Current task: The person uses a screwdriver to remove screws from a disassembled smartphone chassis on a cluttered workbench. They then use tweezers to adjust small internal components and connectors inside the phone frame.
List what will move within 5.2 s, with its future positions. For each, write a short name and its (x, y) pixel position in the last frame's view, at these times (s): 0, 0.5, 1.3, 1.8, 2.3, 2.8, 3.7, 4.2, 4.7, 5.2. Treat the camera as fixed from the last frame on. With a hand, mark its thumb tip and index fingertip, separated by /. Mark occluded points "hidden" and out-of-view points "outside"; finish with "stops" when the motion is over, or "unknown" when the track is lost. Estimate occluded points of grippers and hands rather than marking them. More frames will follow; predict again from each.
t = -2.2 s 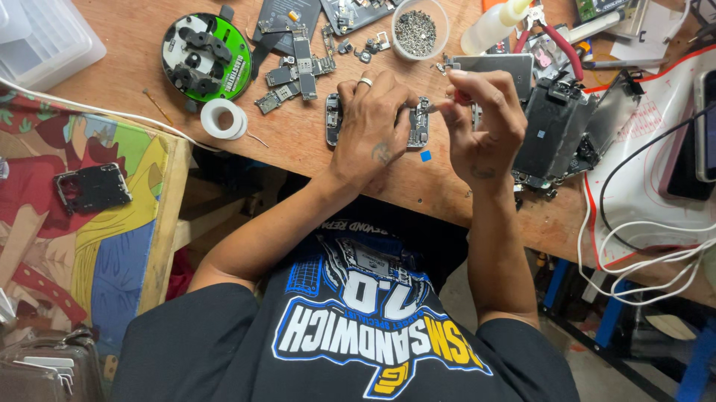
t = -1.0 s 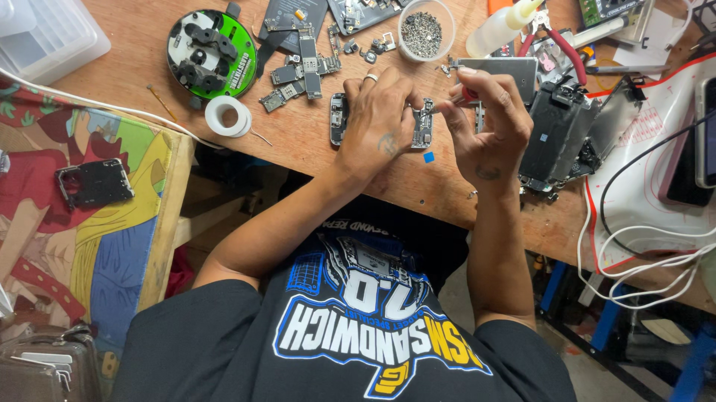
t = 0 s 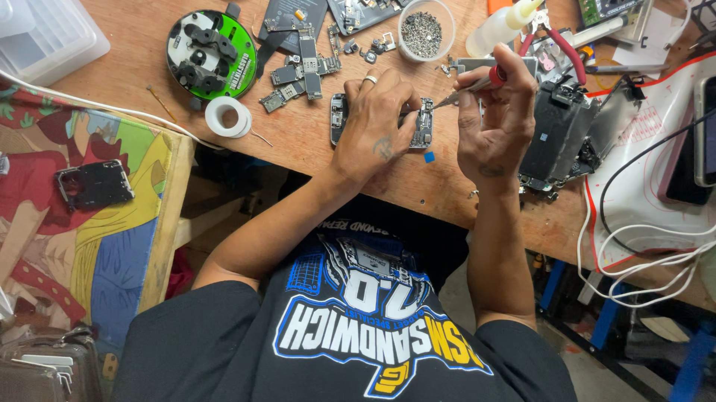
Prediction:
red-capped precision screwdriver: (467, 89) (472, 83) (479, 81) (477, 83) (474, 82) (474, 82) (440, 110) (441, 115) (448, 111) (458, 93)
left hand: (416, 116)/(414, 110) (418, 115)/(415, 112) (418, 114)/(418, 111) (420, 117)/(418, 111) (417, 116)/(416, 109) (421, 116)/(417, 107) (409, 111)/(414, 102) (408, 111)/(413, 99) (409, 111)/(413, 98) (435, 81)/(434, 74)
right hand: (461, 90)/(498, 57) (468, 82)/(507, 48) (483, 74)/(513, 46) (481, 77)/(516, 48) (471, 77)/(509, 49) (471, 79)/(507, 50) (424, 117)/(439, 115) (421, 112)/(433, 115) (428, 110)/(440, 113) (435, 82)/(449, 87)

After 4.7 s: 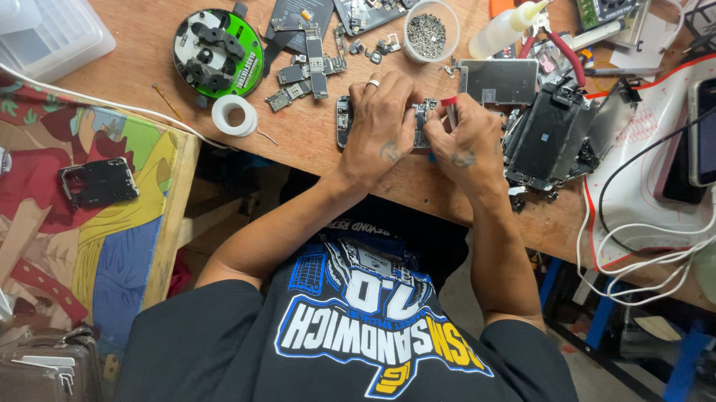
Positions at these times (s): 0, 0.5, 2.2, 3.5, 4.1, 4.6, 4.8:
red-capped precision screwdriver: (451, 113) (462, 95) (487, 74) (493, 78) (482, 136) (515, 86) (509, 84)
left hand: (413, 113)/(417, 100) (439, 83)/(438, 77) unknown
right hand: (431, 112)/(443, 115) (439, 85)/(452, 89) (468, 56)/(468, 51) (463, 60)/(468, 56) (462, 133)/(478, 133) (519, 81)/(511, 90) (502, 72)/(505, 78)

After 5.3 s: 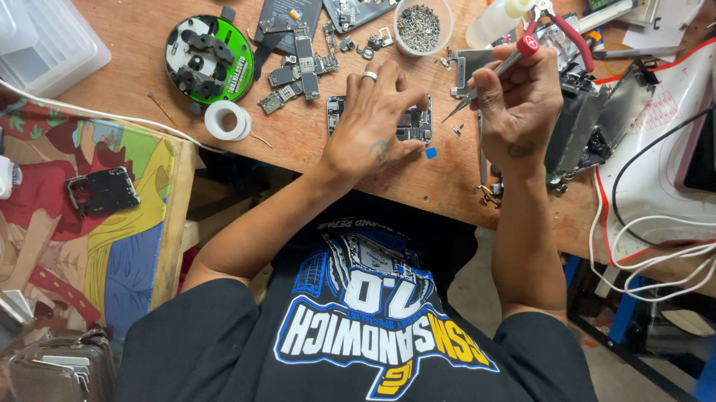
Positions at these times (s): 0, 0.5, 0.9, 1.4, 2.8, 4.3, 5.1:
red-capped precision screwdriver: (488, 80) (486, 80) (467, 84) (459, 86) (451, 94) (450, 90) (441, 99)
left hand: (422, 153)/(421, 107) (422, 150)/(420, 92) (423, 152)/(419, 87) (424, 152)/(420, 87) (424, 154)/(418, 89) (422, 151)/(416, 88) (427, 110)/(419, 100)
right hand: (481, 71)/(499, 62) (475, 70)/(523, 37) (454, 82)/(498, 51) (448, 83)/(487, 48) (435, 93)/(452, 64) (454, 95)/(466, 61) (429, 96)/(444, 73)

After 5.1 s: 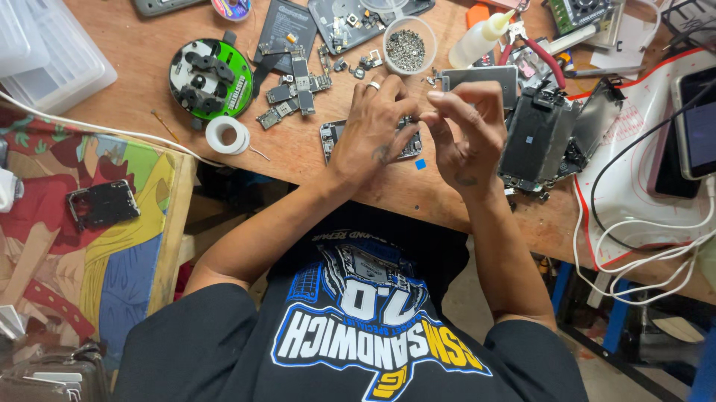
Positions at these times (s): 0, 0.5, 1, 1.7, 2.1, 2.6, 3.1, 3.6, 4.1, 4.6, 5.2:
red-capped precision screwdriver: (434, 115) (438, 115) (443, 113) (478, 101) (474, 97) (446, 103) (441, 107) (443, 105) (450, 105) (457, 100) (448, 103)
left hand: (421, 127)/(414, 117) (417, 122)/(417, 116) (420, 122)/(419, 114) (416, 111)/(413, 110) (417, 44)/(411, 44) (409, 100)/(410, 99) (408, 115)/(412, 109) (407, 112)/(414, 108) (407, 108)/(415, 107) (406, 110)/(416, 111) (414, 111)/(419, 111)
right hand: (422, 113)/(435, 92) (427, 110)/(443, 85) (431, 112)/(449, 86) (475, 99)/(520, 68) (472, 94)/(513, 65) (440, 99)/(466, 70) (437, 102)/(453, 71) (439, 106)/(454, 78) (448, 98)/(464, 72) (448, 100)/(475, 68) (447, 107)/(465, 74)

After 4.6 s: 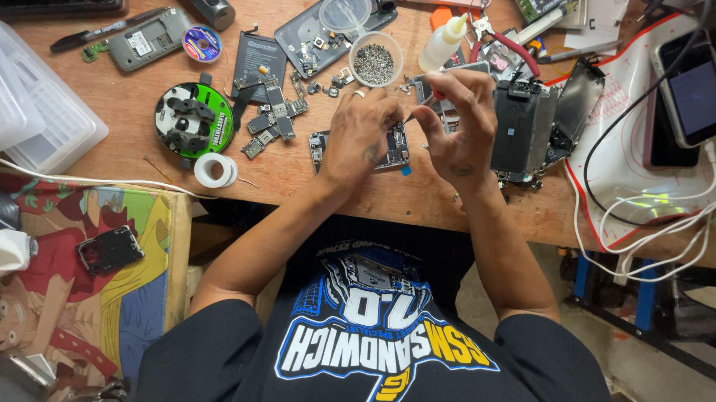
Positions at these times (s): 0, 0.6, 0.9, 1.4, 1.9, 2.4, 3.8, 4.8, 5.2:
red-capped precision screwdriver: (425, 104) (417, 108) (418, 110) (425, 109) (434, 106) (430, 110) (408, 118) (413, 115) (414, 121)
left hand: (386, 120)/(395, 119) (394, 120)/(398, 119) (394, 120)/(398, 118) (392, 123)/(399, 119) (401, 137)/(402, 127) (400, 135)/(399, 124) (385, 140)/(392, 119) (394, 134)/(399, 115) (401, 135)/(401, 113)
right hand: (417, 105)/(435, 71) (418, 112)/(426, 78) (417, 114)/(423, 82) (428, 103)/(440, 76) (439, 101)/(452, 75) (436, 104)/(450, 76) (406, 115)/(416, 94) (411, 117)/(418, 92) (404, 128)/(412, 105)

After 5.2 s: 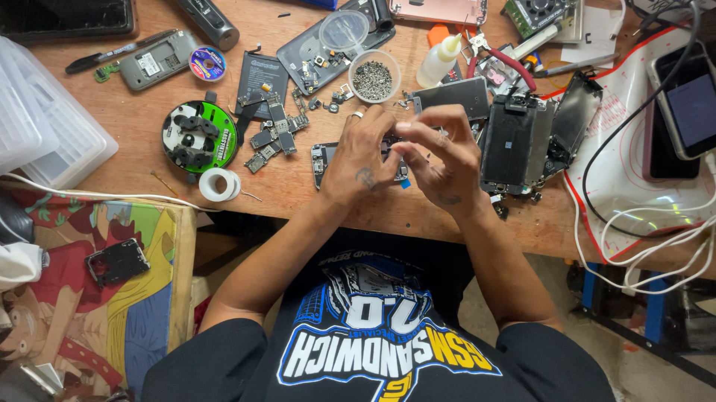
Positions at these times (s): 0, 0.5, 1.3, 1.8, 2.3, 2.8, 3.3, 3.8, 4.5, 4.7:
left hand: (399, 150)/(398, 130) (398, 151)/(398, 134) (388, 151)/(394, 133) (386, 151)/(395, 132) (382, 151)/(394, 132) (377, 149)/(395, 127) (380, 150)/(396, 129) (384, 152)/(394, 130) (379, 151)/(394, 131) (377, 151)/(394, 133)
right hand: (400, 145)/(406, 124) (406, 135)/(410, 111) (402, 135)/(415, 108) (413, 130)/(422, 105) (406, 128)/(420, 106) (403, 136)/(405, 112) (417, 128)/(417, 103) (409, 132)/(415, 111) (416, 127)/(422, 102) (418, 128)/(425, 104)

